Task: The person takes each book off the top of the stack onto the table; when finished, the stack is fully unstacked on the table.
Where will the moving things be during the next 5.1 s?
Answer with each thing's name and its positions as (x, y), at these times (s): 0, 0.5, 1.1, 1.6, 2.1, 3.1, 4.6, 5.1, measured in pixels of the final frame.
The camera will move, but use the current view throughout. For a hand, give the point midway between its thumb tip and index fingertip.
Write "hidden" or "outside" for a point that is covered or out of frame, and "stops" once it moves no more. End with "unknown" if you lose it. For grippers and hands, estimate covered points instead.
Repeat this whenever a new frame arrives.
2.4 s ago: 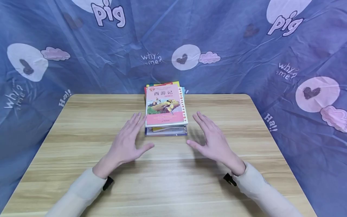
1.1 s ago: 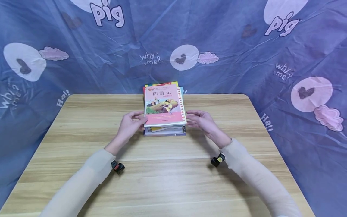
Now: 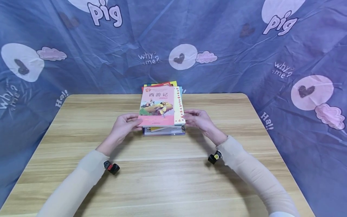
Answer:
pink Journey to the West book: (157, 106) (145, 107) (123, 104) (120, 110) (126, 110) (129, 110) stops
cream book with blue butterfly: (178, 105) (178, 105) (178, 105) (178, 105) (178, 105) (178, 105) (163, 105) (162, 106)
left hand: (143, 118) (130, 119) (106, 119) (105, 121) (113, 119) (110, 117) (148, 121) (147, 120)

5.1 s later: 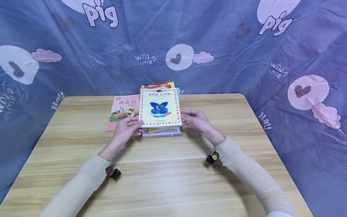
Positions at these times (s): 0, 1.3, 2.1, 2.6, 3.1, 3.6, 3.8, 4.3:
cream book with blue butterfly: (159, 107) (133, 108) (92, 109) (91, 110) (91, 111) stops
left hand: (144, 122) (110, 119) (66, 123) unknown

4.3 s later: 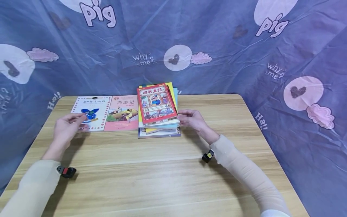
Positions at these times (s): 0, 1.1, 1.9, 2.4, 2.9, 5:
red illustrated classics book: (157, 104) (157, 104) (157, 104) (148, 103) (134, 111) hidden
left hand: (86, 115) (141, 114) (146, 115) (134, 112) (115, 119) unknown

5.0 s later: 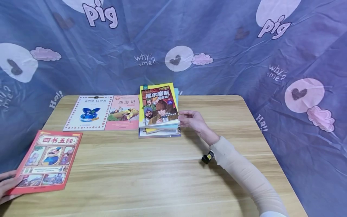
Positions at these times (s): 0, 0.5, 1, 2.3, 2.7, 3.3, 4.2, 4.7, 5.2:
dark Sherlock Holmes book: (160, 105) (160, 105) (160, 105) (160, 105) (158, 107) (159, 107) (147, 115) (139, 121) (122, 132)

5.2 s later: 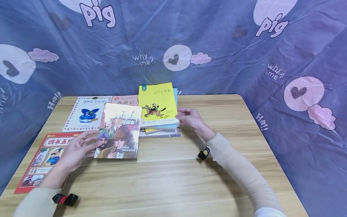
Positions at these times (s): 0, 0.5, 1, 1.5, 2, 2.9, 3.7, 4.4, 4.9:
dark Sherlock Holmes book: (119, 131) (100, 148) (95, 159) (95, 158) (91, 143) stops
yellow book with horse cartoon: (158, 104) (158, 104) (158, 104) (158, 104) (158, 104) (158, 104) (154, 106) (164, 110) (176, 111)
left hand: (101, 138) (79, 156) (75, 166) (75, 166) (89, 155) (130, 120) (140, 116) (143, 117) (144, 117)
right hand: (180, 114) (180, 114) (179, 114) (179, 114) (179, 114) (180, 114) (178, 112) (188, 116) (201, 115)

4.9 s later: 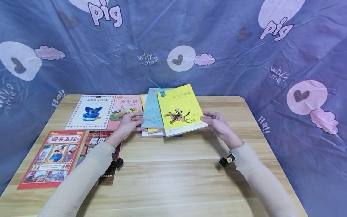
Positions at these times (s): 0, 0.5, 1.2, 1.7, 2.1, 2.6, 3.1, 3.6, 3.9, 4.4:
yellow book with horse cartoon: (182, 110) (202, 108) (201, 113) (198, 110) stops
light blue book with orange circle: (153, 109) (153, 109) (153, 109) (153, 109) (153, 109) (153, 109) (164, 107) (166, 108) (166, 109) (175, 112)
right hand: (204, 116) (228, 116) (222, 121) (218, 120) (220, 120) (207, 116) (188, 114) (185, 115) (185, 115) (196, 116)

